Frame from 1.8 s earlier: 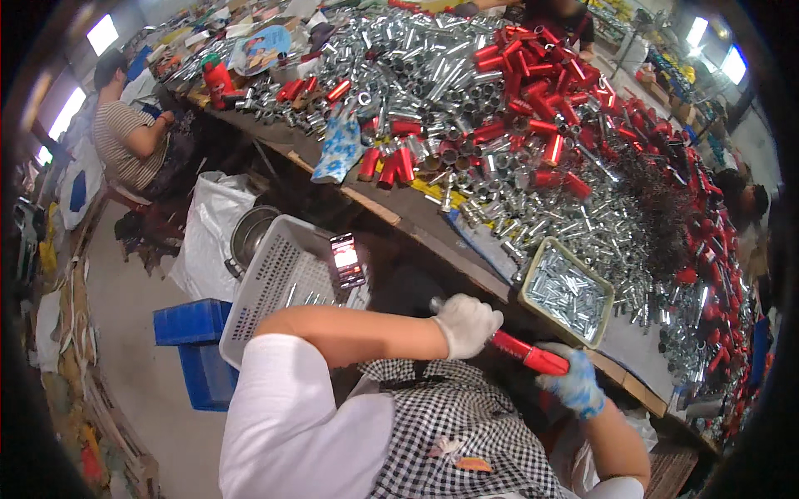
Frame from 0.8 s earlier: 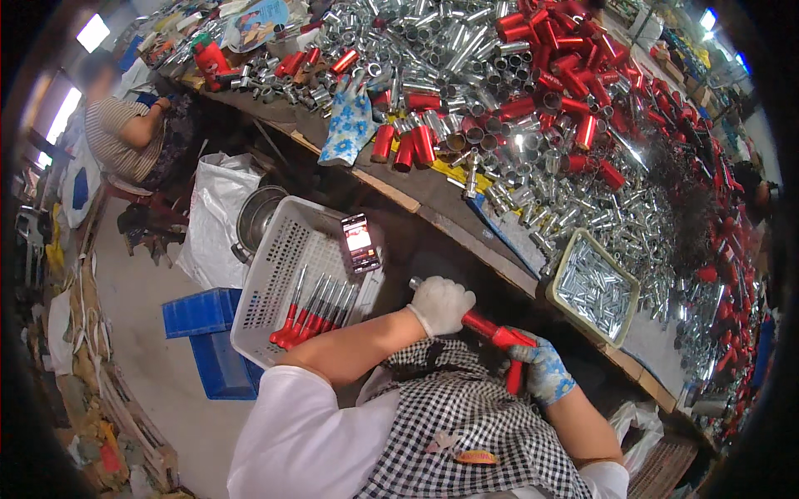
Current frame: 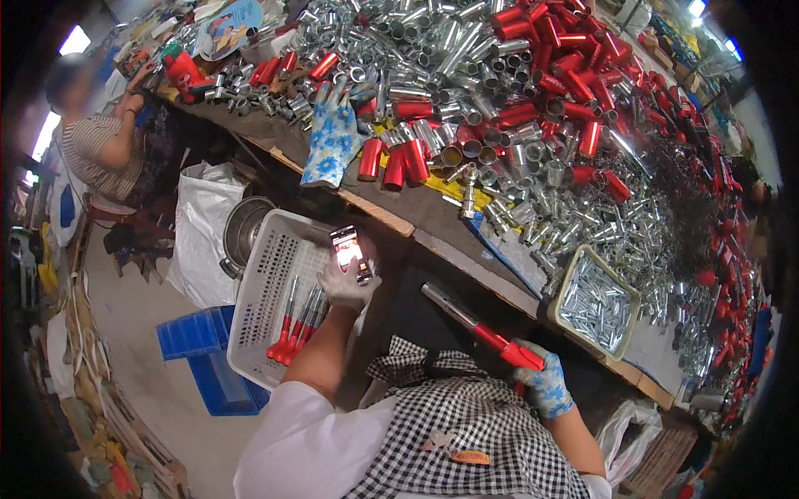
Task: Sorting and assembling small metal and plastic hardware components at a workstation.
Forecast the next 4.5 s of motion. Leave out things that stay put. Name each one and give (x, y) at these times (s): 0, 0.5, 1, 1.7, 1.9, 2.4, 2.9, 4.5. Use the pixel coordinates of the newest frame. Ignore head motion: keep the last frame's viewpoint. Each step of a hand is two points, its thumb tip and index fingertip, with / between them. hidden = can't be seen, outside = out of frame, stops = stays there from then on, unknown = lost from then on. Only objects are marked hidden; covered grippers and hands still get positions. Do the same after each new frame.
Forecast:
red-handled spray gun with metal barrel: (488, 336) (471, 336) (420, 333) (490, 330) (485, 322) (502, 335) hidden (482, 372)
small metal nozzle fitting: hidden hidden (499, 220) (521, 312) (507, 310) (528, 322) (519, 348) hidden
short chrome sleeve: hidden hidden hidden hidden hidden (534, 171) (530, 348) (551, 387)
left hand: (376, 282)/(355, 260) (360, 272)/(348, 266) (430, 309)/(440, 301) (509, 343)/(519, 289) (502, 337)/(507, 299) (518, 344)/(521, 315) (524, 365)/(527, 332) (528, 396)/(545, 369)
right hand: (514, 375)/(511, 344) (497, 383)/(502, 342) (483, 259)/(492, 237) (514, 329)/(499, 294) (522, 303)/(504, 265) (522, 184)/(534, 173) (548, 370)/(533, 351) (564, 403)/(573, 364)

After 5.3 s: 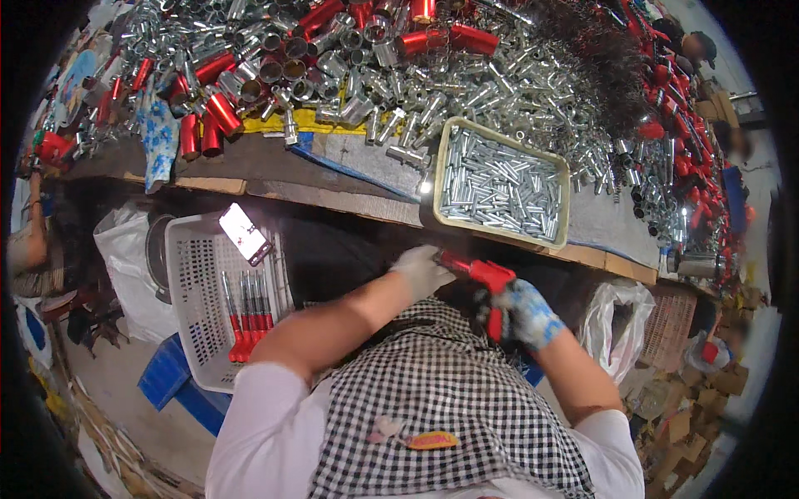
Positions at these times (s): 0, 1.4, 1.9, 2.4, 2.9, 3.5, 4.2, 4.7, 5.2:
red-handled spray gun with metal barrel: (459, 266) hidden hidden hidden (457, 303) (228, 320) (235, 312) stops
short chrome sleeve: hidden hidden hidden hidden (401, 252) (186, 299) (229, 274) (233, 277) (234, 269)
left hand: (445, 263)/(452, 266) (435, 268)/(434, 258) (452, 259)/(442, 254) (438, 262)/(423, 260) (376, 225)/(386, 235) (253, 320)/(249, 307) (232, 324)/(227, 320) (253, 350)/(249, 347) (271, 330)/(268, 330)
right hand: (492, 303)/(479, 281) (444, 246)/(451, 228) (428, 248)/(429, 230) (427, 256)/(419, 242) (510, 329)/(493, 292) (274, 331)/(272, 318) (346, 317)/(353, 296) (335, 324)/(340, 298) (347, 319)/(340, 281)

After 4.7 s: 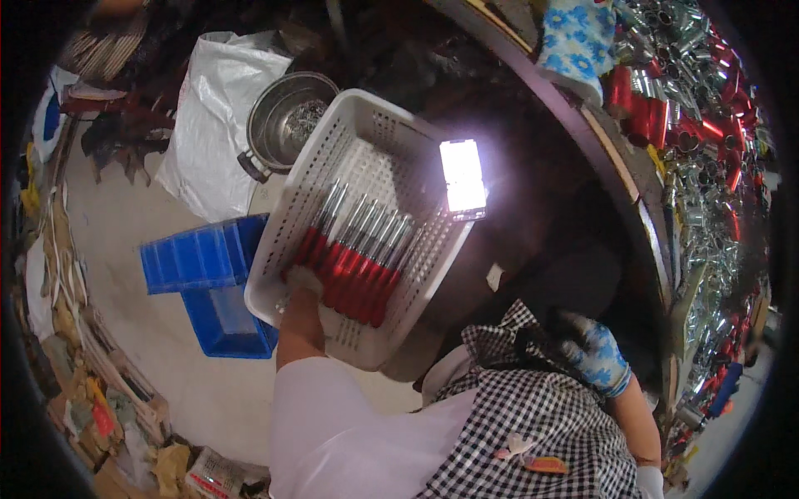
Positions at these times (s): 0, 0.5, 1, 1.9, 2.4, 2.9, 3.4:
long chrome tube: hidden hidden hidden hidden hidden (682, 25) (698, 326)
left hand: (312, 282)/(305, 274) (356, 275)/(348, 271) (637, 316)/(658, 321) (714, 229)/(730, 178) (691, 88)/(687, 59) (681, 37)/(662, 13) (685, 332)/(684, 312)
right hand: (561, 345)/(562, 319) (592, 350)/(598, 314) (670, 364)/(683, 348) (697, 349)/(701, 326) (695, 370)/(695, 345) (689, 370)/(686, 346) (721, 332)/(722, 302)

